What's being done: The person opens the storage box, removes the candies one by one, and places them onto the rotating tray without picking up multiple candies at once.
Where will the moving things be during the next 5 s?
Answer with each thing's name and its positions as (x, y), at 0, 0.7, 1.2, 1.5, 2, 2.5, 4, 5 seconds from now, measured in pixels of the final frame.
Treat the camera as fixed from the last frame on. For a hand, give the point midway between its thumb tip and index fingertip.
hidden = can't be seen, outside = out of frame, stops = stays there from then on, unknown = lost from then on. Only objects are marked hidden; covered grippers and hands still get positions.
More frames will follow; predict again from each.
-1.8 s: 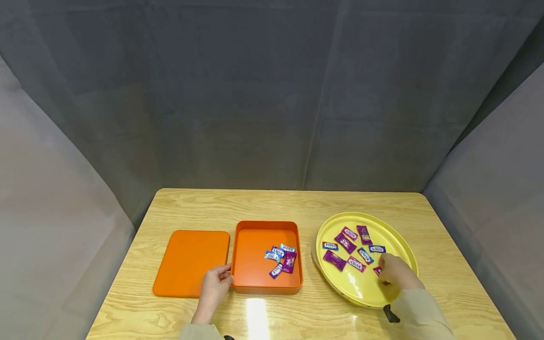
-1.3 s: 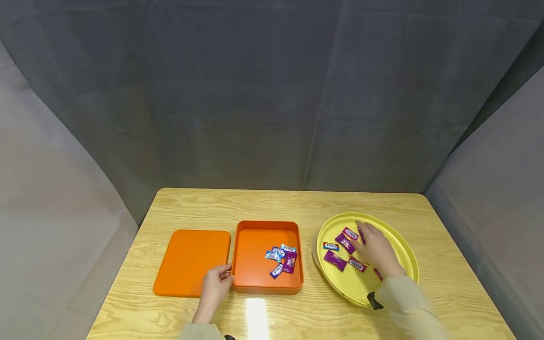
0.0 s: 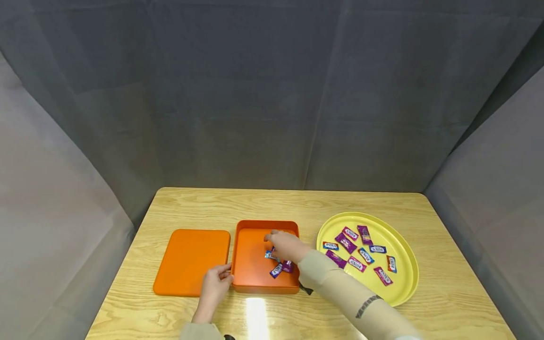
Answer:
light blue wrapped candy: (269, 255) hidden hidden hidden hidden (271, 233) (348, 255) (351, 274)
right hand: (276, 245) (276, 252) (276, 254) (275, 253) (275, 249) (277, 232) (352, 255) (357, 271)

